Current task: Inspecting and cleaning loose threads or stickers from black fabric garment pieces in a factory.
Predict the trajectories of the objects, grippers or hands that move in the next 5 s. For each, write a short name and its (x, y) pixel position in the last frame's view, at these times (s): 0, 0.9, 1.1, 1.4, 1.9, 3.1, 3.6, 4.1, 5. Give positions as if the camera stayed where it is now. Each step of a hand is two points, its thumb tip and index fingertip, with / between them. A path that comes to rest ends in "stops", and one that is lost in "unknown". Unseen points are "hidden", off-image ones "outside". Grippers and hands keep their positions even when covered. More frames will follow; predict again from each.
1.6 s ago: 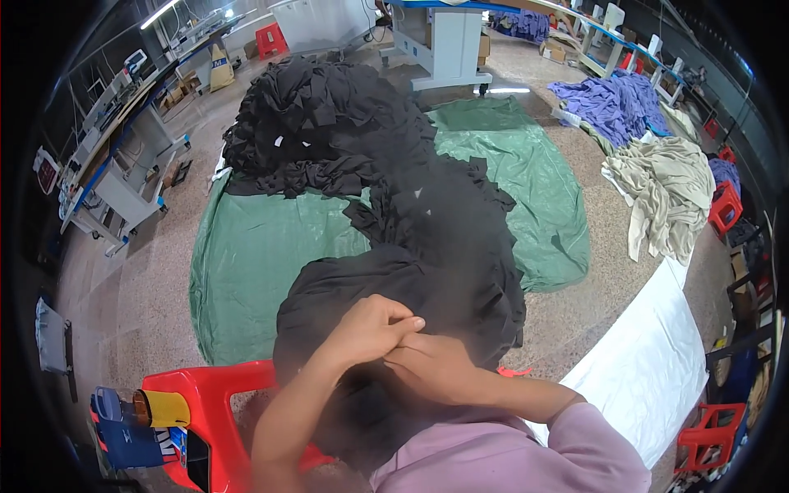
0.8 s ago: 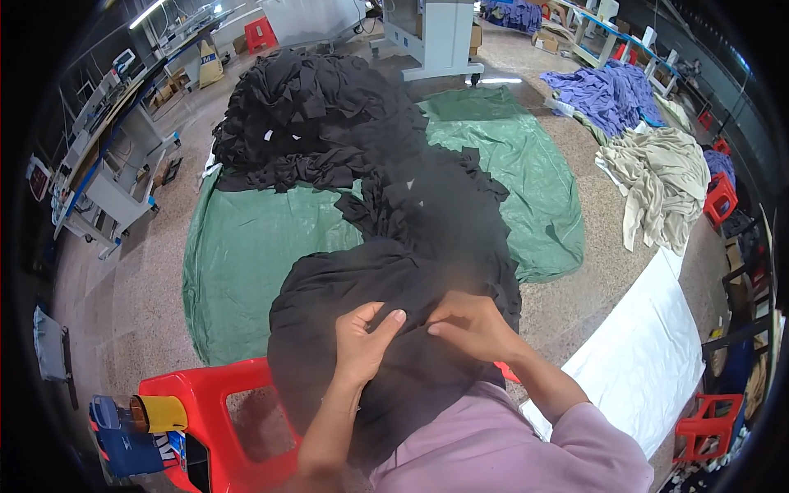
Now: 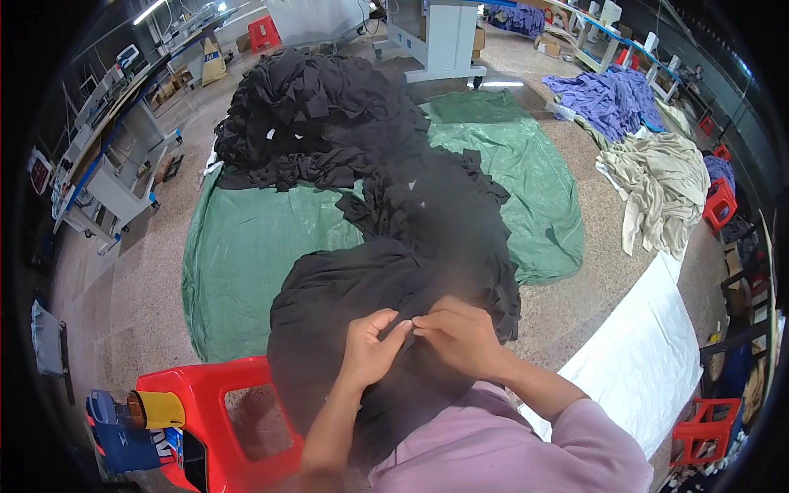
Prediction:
black fabric garment piece: (382, 345) (401, 344) (597, 391) (470, 326) (252, 24) hidden hidden hidden hidden
black fabric garment piece: hidden hidden (350, 324) (350, 324) (350, 324) (352, 346) (408, 325) (402, 336) (391, 341)
left hand: (409, 324)/(408, 324) (428, 357)/(401, 302) (405, 472)/(425, 392) (312, 431)/(317, 403) (317, 244)/(312, 225) (132, 410)/(130, 330) (397, 295)/(393, 293) (349, 236)/(349, 257) (353, 237)/(356, 237)
right hand: (424, 328)/(421, 320) (441, 360)/(429, 338) (661, 324)/(659, 301) (552, 163)/(553, 145) (428, 206)/(422, 184) (614, 156)/(610, 152) (511, 194)/(515, 200) (405, 223)/(424, 208) (405, 266)/(400, 262)

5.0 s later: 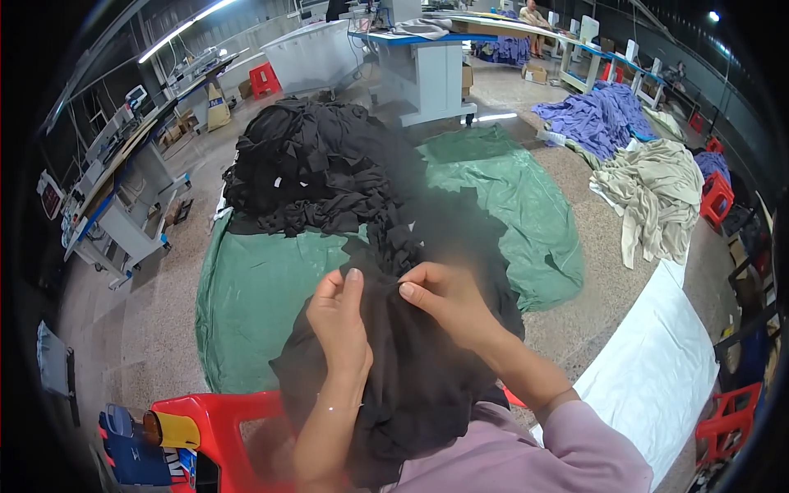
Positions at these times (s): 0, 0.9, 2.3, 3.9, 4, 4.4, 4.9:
black fabric garment piece: (394, 364) (388, 361) (414, 318) (377, 363) stops
left hand: (355, 271)/(358, 272) (382, 344)/(381, 343) (345, 313)/(350, 317) (405, 358)/(403, 355) (407, 358)/(405, 354) (408, 362)/(407, 354) (396, 352)/(399, 350)
right hand: (401, 293)/(398, 291) (401, 346)/(398, 337) (355, 368)/(361, 360) (420, 364)/(414, 351) (421, 360)/(416, 350) (422, 351)/(421, 345) (412, 355)/(410, 350)

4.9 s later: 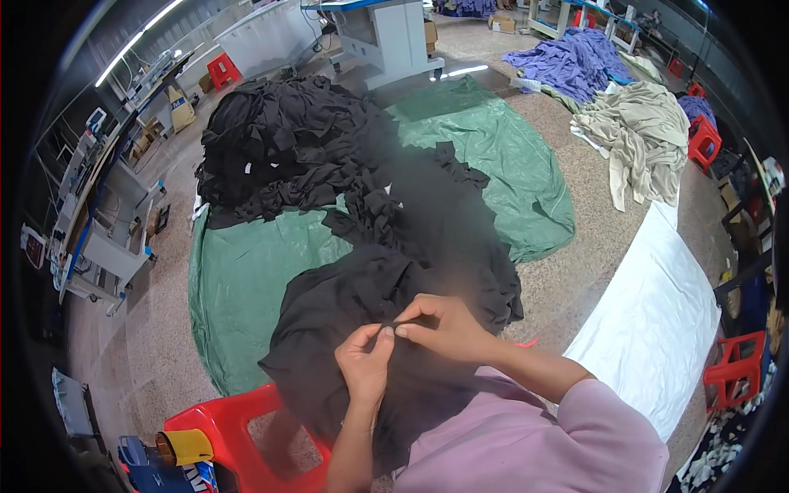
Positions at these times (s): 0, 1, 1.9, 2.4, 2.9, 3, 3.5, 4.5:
black fabric garment piece: (370, 345) (399, 329) (400, 303) (396, 299) (396, 299) (394, 301) (390, 308) (529, 280)
left hand: (386, 328)/(389, 326) (385, 299)/(378, 320) (387, 323)/(375, 327) (382, 324)/(386, 325) (397, 334)/(393, 334) (398, 335)/(394, 334) (390, 333)/(389, 330) (373, 434)/(374, 394)
right hand: (403, 331)/(400, 325) (407, 325)/(402, 313) (397, 339)/(402, 331) (402, 341)/(406, 333) (411, 342)/(415, 334) (414, 342)/(416, 334) (404, 330)/(402, 326) (583, 144)/(568, 142)

